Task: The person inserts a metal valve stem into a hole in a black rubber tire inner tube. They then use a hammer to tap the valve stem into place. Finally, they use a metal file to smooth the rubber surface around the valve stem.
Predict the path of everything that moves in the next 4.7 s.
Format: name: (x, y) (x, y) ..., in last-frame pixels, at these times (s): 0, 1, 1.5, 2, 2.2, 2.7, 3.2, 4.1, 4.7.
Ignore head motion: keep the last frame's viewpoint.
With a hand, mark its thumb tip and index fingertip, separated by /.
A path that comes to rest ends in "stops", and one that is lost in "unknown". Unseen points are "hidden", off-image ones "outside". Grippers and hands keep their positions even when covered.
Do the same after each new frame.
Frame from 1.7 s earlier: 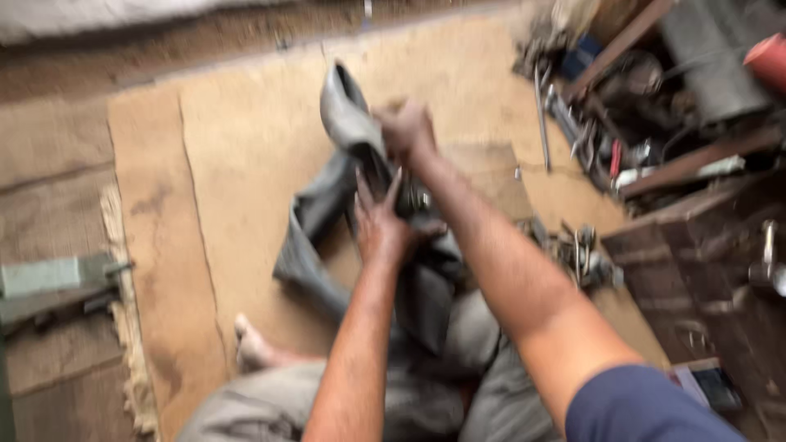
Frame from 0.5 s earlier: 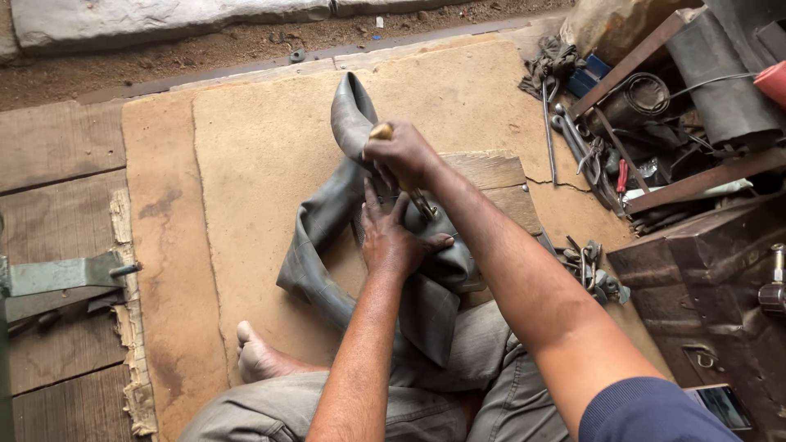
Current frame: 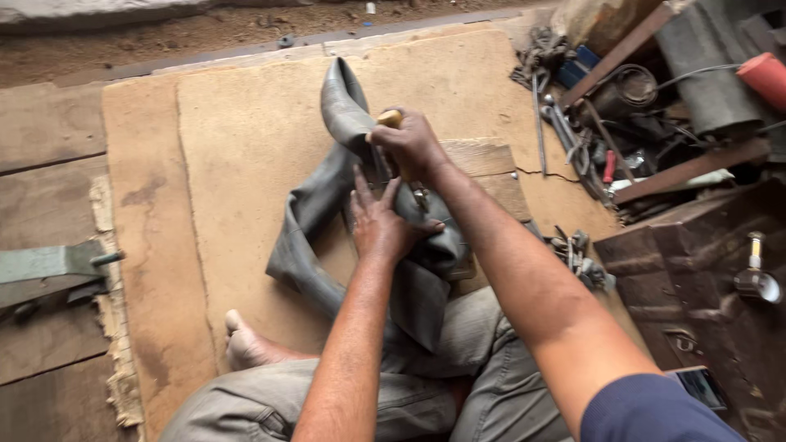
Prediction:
black rubber inner tube: (359, 211) (358, 217) (362, 212) (361, 214) (360, 213) (363, 212) (366, 217) (362, 222) (373, 232)
wooden-handled roller tool: (404, 157) (408, 153) (413, 147) (416, 150) (417, 135) (476, 164) (475, 197) (476, 194) (448, 221)
left hand: (441, 234)/(400, 175) (440, 241)/(400, 175) (442, 237)/(402, 170) (441, 238)/(401, 172) (440, 233)/(400, 168) (437, 235)/(398, 169) (431, 234)/(400, 175) (412, 165)/(406, 129) (402, 192)/(392, 180)
right hand: (375, 139)/(377, 143) (387, 109)/(390, 112) (393, 98)/(401, 100) (399, 112)/(401, 118) (401, 108)/(404, 116) (480, 120)/(483, 110) (455, 170)/(465, 169) (470, 172)/(477, 166) (432, 232)/(453, 199)

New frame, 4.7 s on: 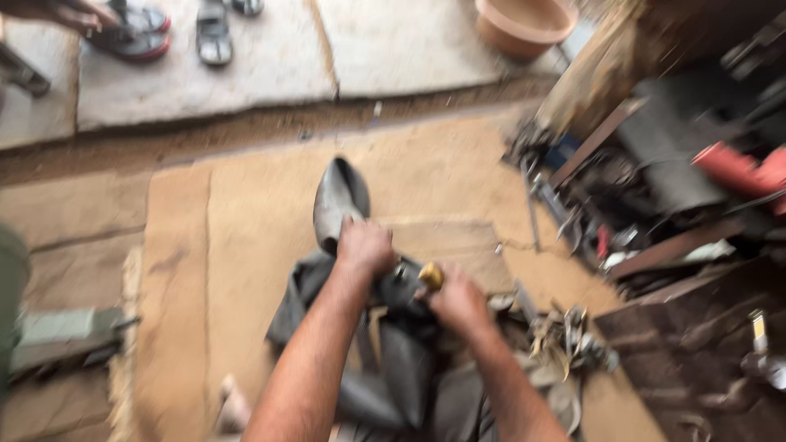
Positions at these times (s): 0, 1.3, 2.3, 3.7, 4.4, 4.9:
black rubber inner tube: (362, 292) (359, 293) (338, 276) (357, 288) (331, 268) (310, 291)
wooden-handled roller tool: (430, 282) (412, 266) (428, 231) (466, 262) (441, 232) (391, 195)
left hand: (389, 256)/(381, 244) (403, 291)/(381, 266) (406, 279)/(374, 245) (407, 286)/(337, 254) (333, 256)/(342, 261) (243, 275)/(255, 279)
right hand: (415, 293)/(436, 262) (396, 283)/(420, 260) (440, 195)/(449, 201) (512, 227)/(491, 235) (424, 234)/(444, 223) (363, 198)/(373, 166)

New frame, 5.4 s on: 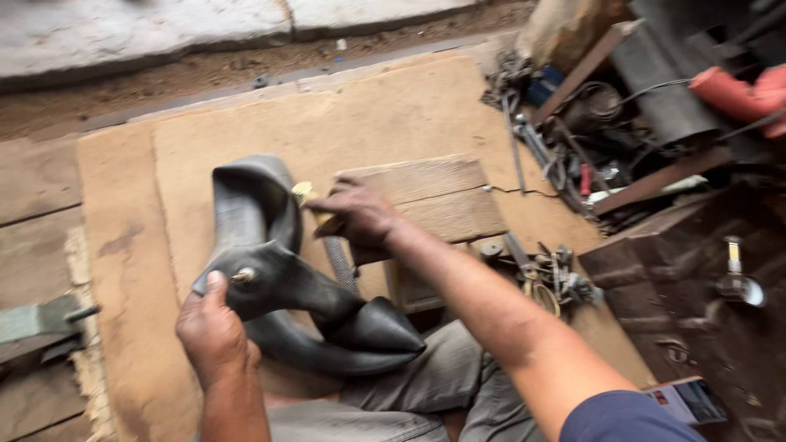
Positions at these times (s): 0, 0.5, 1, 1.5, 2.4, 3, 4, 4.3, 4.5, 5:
black rubber inner tube: (282, 276) (275, 269) (284, 288) (291, 297) (286, 305) (286, 300) (298, 274) (301, 271) stops
wooden-handled roller tool: (319, 211) (421, 88) (379, 224) (384, 279) hidden hidden hidden hidden hidden hidden
small wooden stool: (420, 206) (469, 173) (481, 169) stops
translucent plastic box with lid: (420, 289) (420, 289) (420, 289) (444, 260) (435, 251) (438, 235) (456, 215) stops
left hand: (213, 271)/(220, 261) (216, 264)/(224, 253) (228, 279)/(236, 290) (226, 286)/(231, 286) (220, 285)/(227, 286) (229, 287)/(235, 287) (328, 279)/(330, 271) (332, 282)/(334, 273) (334, 284)/(336, 276) (338, 287)/(341, 277)
right hand: (321, 237)/(304, 206) (402, 116)/(408, 85) (383, 244)/(391, 210) (382, 297)/(385, 264) (416, 290)/(407, 268) (427, 272)/(413, 254) (347, 271)/(350, 267) (353, 262)/(356, 266) stops

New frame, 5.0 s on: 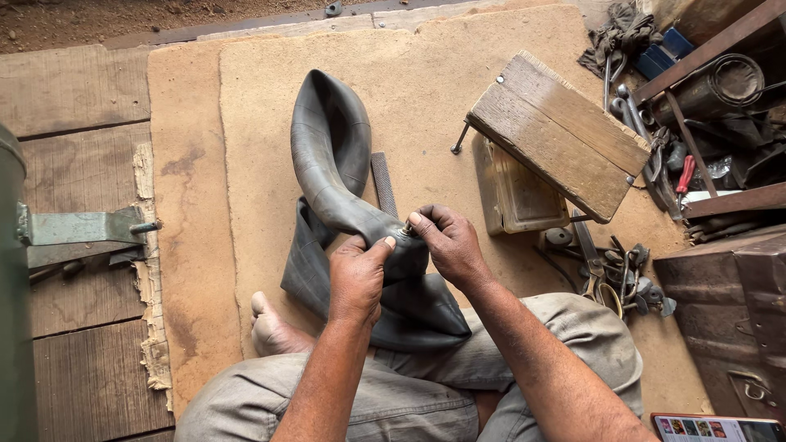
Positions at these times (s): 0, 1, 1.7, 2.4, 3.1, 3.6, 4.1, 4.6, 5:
black rubber inner tube: (362, 221) (370, 221) (326, 214) (327, 209) (333, 213) (324, 258) (323, 275) (179, 292) (307, 188)
left hand: (392, 238)/(396, 229) (357, 212)/(358, 201) (296, 199)/(280, 191) (405, 237)/(399, 258) (369, 243)/(335, 200) (326, 352)/(355, 318) (306, 309)/(344, 293) outside (246, 294)/(270, 256)
right hand: (413, 217)/(409, 224) (441, 206)/(428, 209) (398, 245)/(406, 252) (452, 184)/(415, 183) (410, 235)/(398, 231) (394, 309)/(391, 285) (407, 319)/(392, 299) (390, 230)/(354, 252) (445, 92)/(443, 94)

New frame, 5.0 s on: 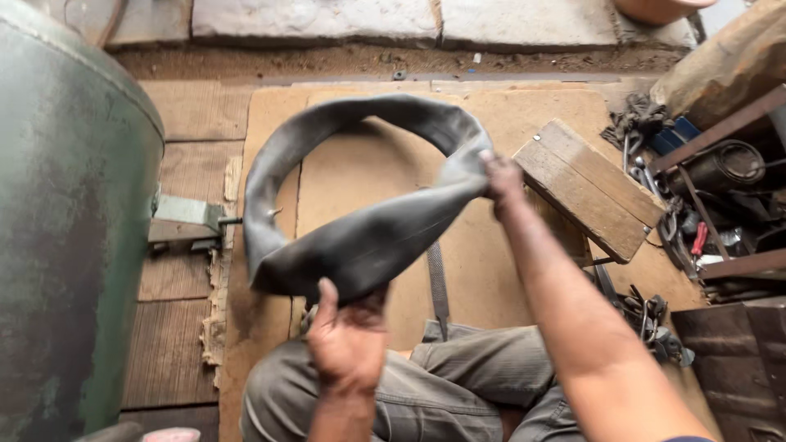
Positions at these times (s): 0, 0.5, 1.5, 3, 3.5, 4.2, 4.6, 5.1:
black rubber inner tube: (366, 215) (347, 255) (356, 254) (389, 263) (386, 267) (381, 265) (380, 267) (372, 269)
long metal file: (437, 276) (437, 276) (437, 276) (508, 255) (432, 298) (428, 292) (439, 290) (526, 226)
left hand: (320, 289)/(341, 261) (351, 282)/(373, 266) (354, 284)/(372, 266) (382, 293)/(410, 282) (373, 298)/(397, 285) stops
right hand: (485, 154)/(481, 155) (415, 249)/(414, 231) (465, 283)/(474, 276) (515, 331)/(498, 351) (461, 347)/(451, 368) (463, 342)/(448, 362) (466, 342)/(456, 359) (526, 287)/(544, 256)

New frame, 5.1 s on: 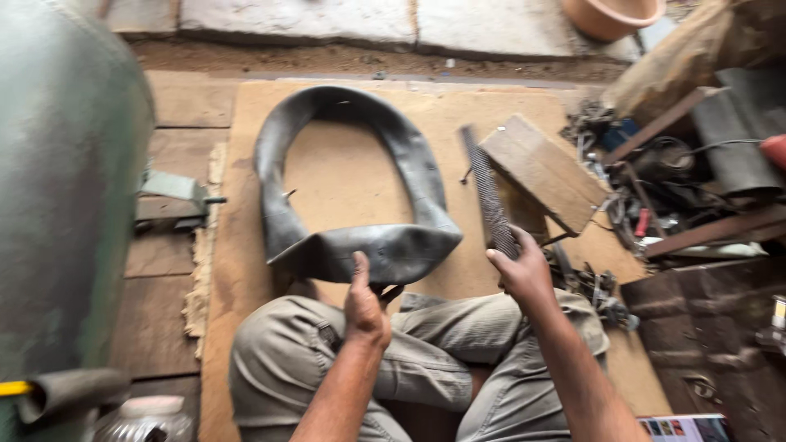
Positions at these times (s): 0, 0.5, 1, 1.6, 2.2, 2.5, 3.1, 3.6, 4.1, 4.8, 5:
black rubber inner tube: (356, 233) (358, 234) (358, 232) (360, 230) (360, 229) (361, 228) (365, 231) (360, 220) (358, 221) (355, 217) (353, 214)
long metal file: (489, 203) (460, 206) (462, 205) (457, 207) (459, 205) (456, 205) (459, 206) (451, 232) (417, 248) (398, 197) (433, 279)
left hand: (355, 253)/(381, 248) (351, 257)/(373, 250) (353, 254)/(370, 250) (352, 254)/(370, 250) (352, 253)/(371, 247) (352, 253)/(373, 248) (357, 254)/(380, 247) (361, 246)/(388, 240) (397, 265)/(394, 248) stops
right hand: (489, 251)/(504, 227) (478, 237)/(477, 213) (474, 241)/(477, 213) (475, 242)/(476, 218) (477, 237)/(478, 215) (473, 235)/(473, 214) (480, 237)/(474, 214) (473, 285)/(470, 271) (447, 306)/(446, 279) (424, 274)/(428, 244) (461, 338)/(461, 307)

